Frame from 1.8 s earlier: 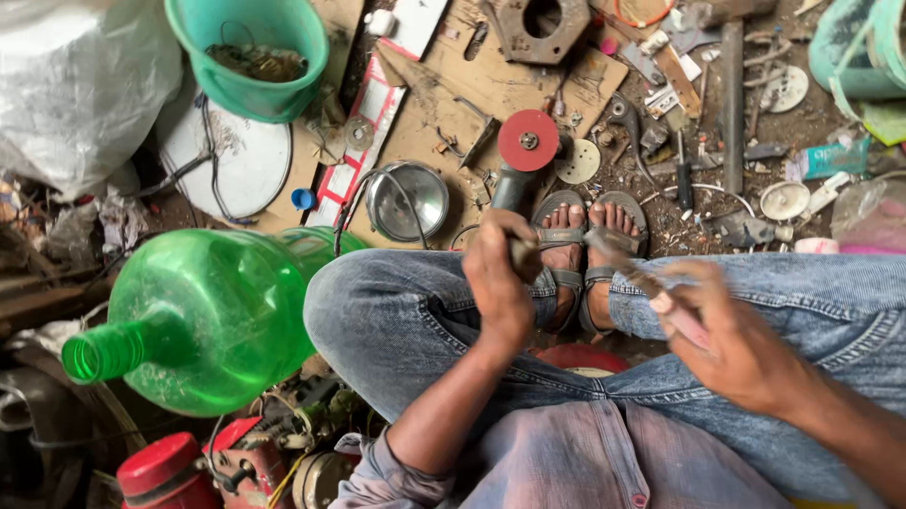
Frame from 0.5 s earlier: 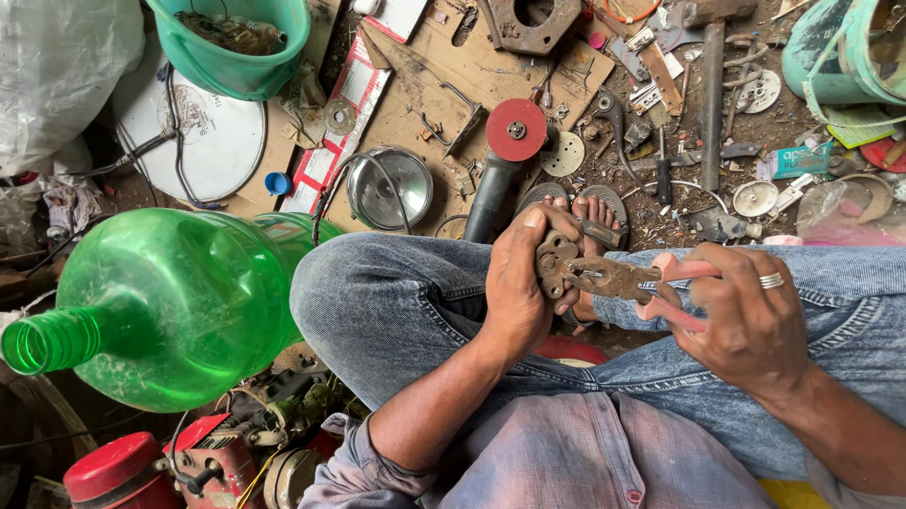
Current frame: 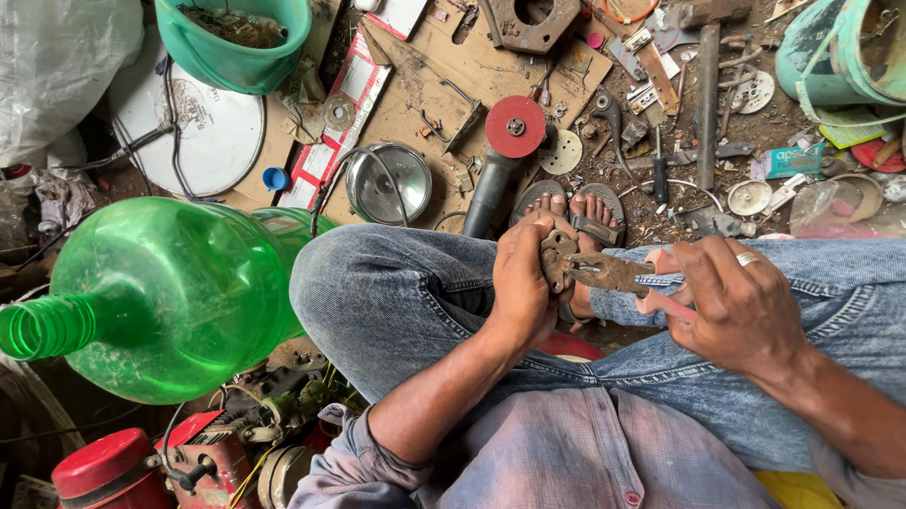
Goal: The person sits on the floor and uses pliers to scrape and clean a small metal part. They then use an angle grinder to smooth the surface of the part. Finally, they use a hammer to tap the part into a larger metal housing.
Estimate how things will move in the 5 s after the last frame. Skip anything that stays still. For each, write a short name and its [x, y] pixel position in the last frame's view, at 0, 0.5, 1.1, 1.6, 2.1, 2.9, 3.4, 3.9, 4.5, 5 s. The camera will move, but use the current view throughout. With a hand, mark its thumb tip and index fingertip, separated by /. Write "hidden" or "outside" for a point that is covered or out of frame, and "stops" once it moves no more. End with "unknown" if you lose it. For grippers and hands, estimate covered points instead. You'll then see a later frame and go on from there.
small rusty metal part: [558, 260] [559, 257] [568, 275] [567, 241] [570, 207] [584, 195] [616, 109] [594, 96] stops
pink-handled pliers: [640, 279] [644, 272] [647, 301] [748, 173] [834, 99] [667, 217] [676, 216] stops
angle grinder with red disc: [501, 164] [501, 164] [501, 164] [501, 164] [501, 164] [501, 164] [501, 164] [501, 164] [511, 166] [817, 113]
left hand: [542, 222]/[567, 235] [543, 222]/[569, 232] [568, 235]/[589, 253] [550, 203]/[594, 215] [541, 198]/[586, 180] [613, 194]/[591, 175] [611, 116]/[608, 85] [585, 85]/[568, 59] [539, 184]/[505, 161] [781, 196]/[780, 106]
right hand: [644, 299]/[671, 250] [651, 296]/[677, 241] [682, 307]/[694, 260] [745, 215]/[786, 182] [821, 170]/[831, 158] [700, 188]/[704, 182] [745, 136]/[747, 135] [710, 210]/[712, 206] [663, 204]/[659, 201] [737, 180]/[750, 141]

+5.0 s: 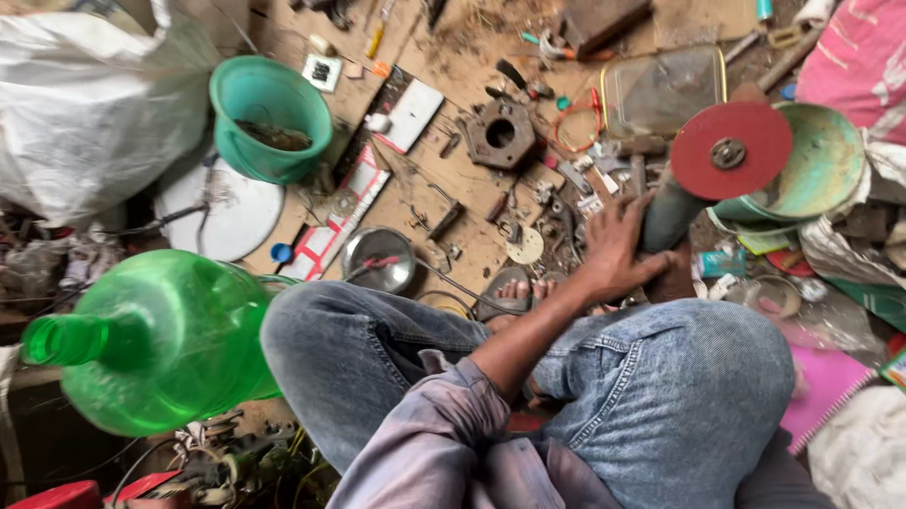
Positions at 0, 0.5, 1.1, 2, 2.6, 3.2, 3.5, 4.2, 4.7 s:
small rusty metal part: [544, 192] [544, 192] [541, 187] [560, 208] stops
angle grinder with red disc: [682, 202] [733, 232] [698, 228] [630, 239] [617, 242] stops
left hand: [657, 265]/[645, 194] [643, 311]/[659, 258] [535, 204]/[544, 173] [553, 214]/[563, 197] [555, 212]/[555, 201] stops
right hand: [626, 251]/[637, 221] [708, 236]/[709, 221] [668, 245]/[677, 232] [614, 264]/[641, 238] [604, 261]/[626, 238] [600, 262]/[625, 237] [602, 264]/[626, 239] stops

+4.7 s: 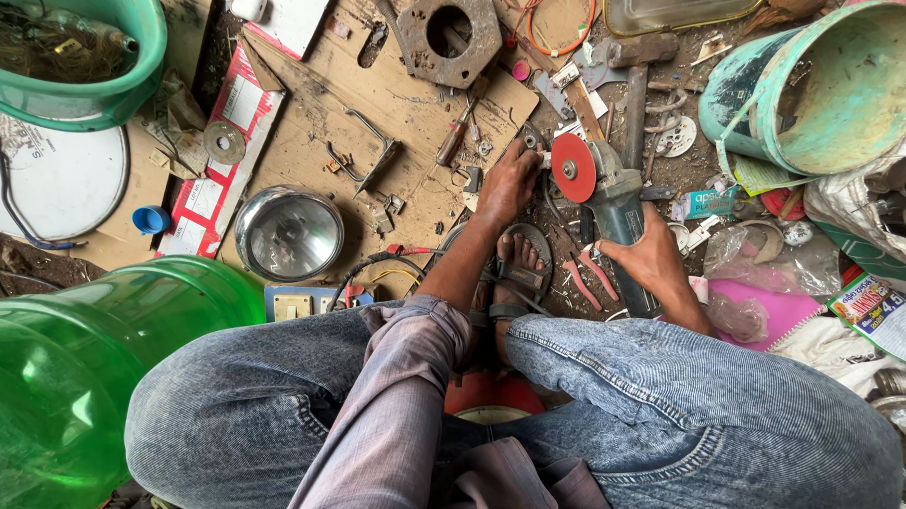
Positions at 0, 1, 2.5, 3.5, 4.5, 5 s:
right hand: [601, 247]/[625, 212] [601, 245]/[625, 210] [611, 240]/[645, 200] stops

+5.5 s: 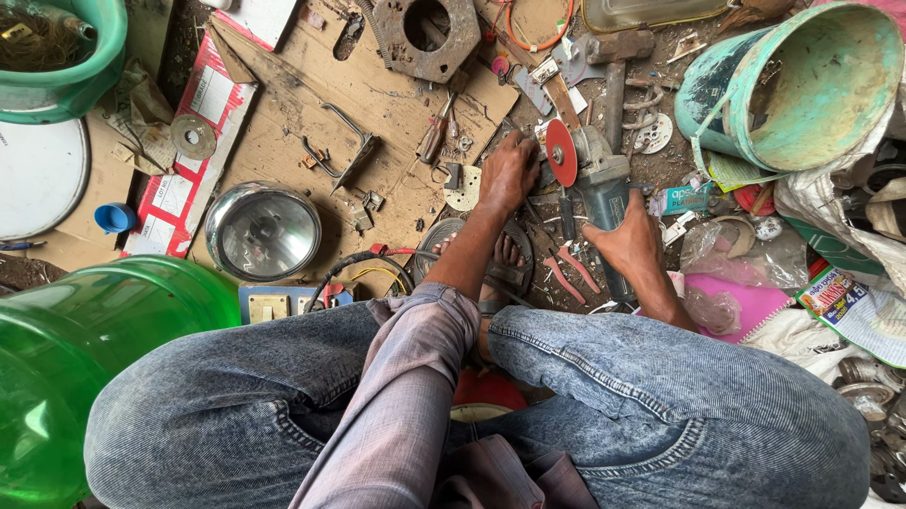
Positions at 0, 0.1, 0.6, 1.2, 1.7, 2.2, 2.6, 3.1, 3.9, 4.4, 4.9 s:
small rusty metal part: [537, 144] [537, 144] [537, 149] [537, 147] [534, 150] [526, 145] [512, 154] [456, 182] [469, 183] stops
angle grinder with red disc: [603, 194] [603, 194] [602, 194] [603, 192] [601, 191] [664, 195] [671, 204] [648, 201] [625, 140] [554, 152] [414, 143]
left hand: [532, 162]/[534, 151] [532, 162]/[534, 151] [531, 165]/[534, 151] [532, 163]/[532, 149] [530, 165]/[530, 145] [521, 163]/[523, 150] [516, 188]/[514, 167] [462, 206]/[451, 188] [573, 288]/[619, 270] [564, 274]/[525, 210] [437, 239]/[395, 205]
right hand: [588, 230]/[621, 197] [588, 230]/[621, 196] [586, 231]/[624, 196] [589, 230]/[621, 198] [586, 226]/[620, 195] [641, 236]/[659, 214] [655, 262]/[659, 246] [630, 264]/[636, 238] [615, 205]/[612, 183] [543, 237]/[537, 203] [536, 259]/[536, 223]

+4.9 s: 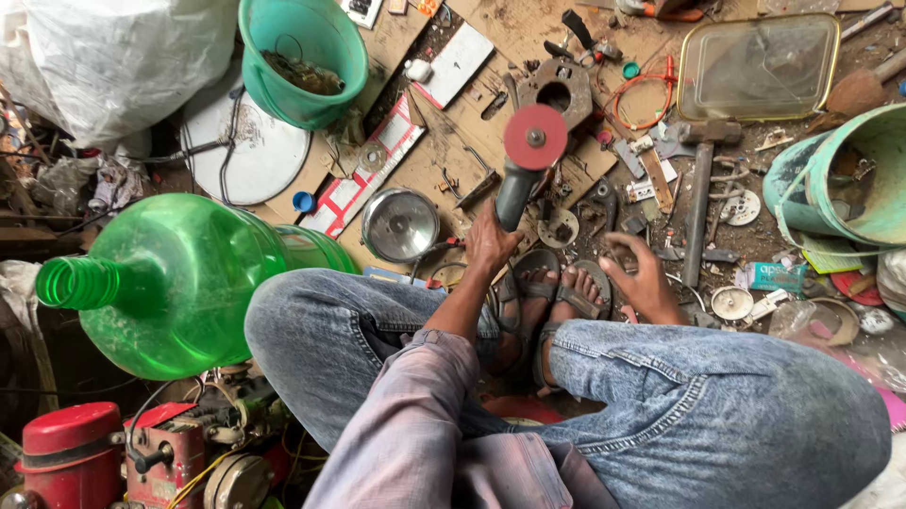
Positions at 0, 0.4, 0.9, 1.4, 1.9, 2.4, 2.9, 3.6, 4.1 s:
small rusty metal part: [562, 233] [562, 233] [562, 233] [562, 233] [562, 233] [555, 225] [582, 208] [632, 251] [620, 270]
angle grinder with red disc: [520, 180] [485, 182] [461, 164] [458, 163] [460, 170] stops
left hand: [521, 235]/[495, 203] [491, 222]/[459, 194] [487, 199]/[446, 183] [485, 202]/[443, 179] [527, 220]/[516, 199] [559, 227]/[553, 204] [597, 211]/[597, 190] [627, 269]/[643, 206] [599, 292]/[597, 233]
right hand: [602, 262]/[607, 236] [612, 276]/[623, 249] [611, 271]/[620, 248] [616, 276]/[624, 258] [623, 272]/[630, 256] [656, 271]/[662, 259] [623, 296]/[643, 288] [812, 261]/[817, 228] [625, 322]/[640, 269]

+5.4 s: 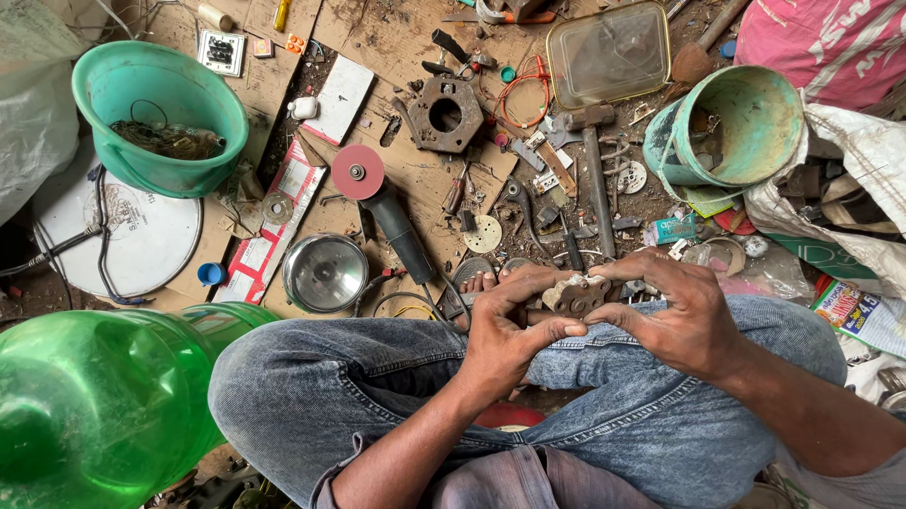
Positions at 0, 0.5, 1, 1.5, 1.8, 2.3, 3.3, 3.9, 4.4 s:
small rusty metal part: [578, 296] [549, 284] [528, 298] [526, 311] [502, 324] [477, 325] [481, 324] [488, 332] [489, 331]
black-handled screwdriver: [571, 245] [571, 245] [589, 234] [700, 222] [663, 336] [558, 354] [551, 346] [554, 349] [534, 338]
left hand: [586, 334]/[579, 282] [542, 288]/[563, 271] [504, 265]/[529, 279] [512, 281]/[525, 308] [480, 300]/[496, 300] [447, 305]/[466, 297] [476, 319]/[474, 302] [475, 321]/[479, 311] [473, 314]/[478, 309]
right hand: [595, 322]/[600, 274] [698, 256]/[695, 207] [580, 259]/[594, 241] [707, 239]/[689, 208] [645, 346]/[630, 303] [572, 380]/[554, 339] [565, 373]/[548, 337] [545, 368]/[528, 338] [563, 375]/[530, 336]

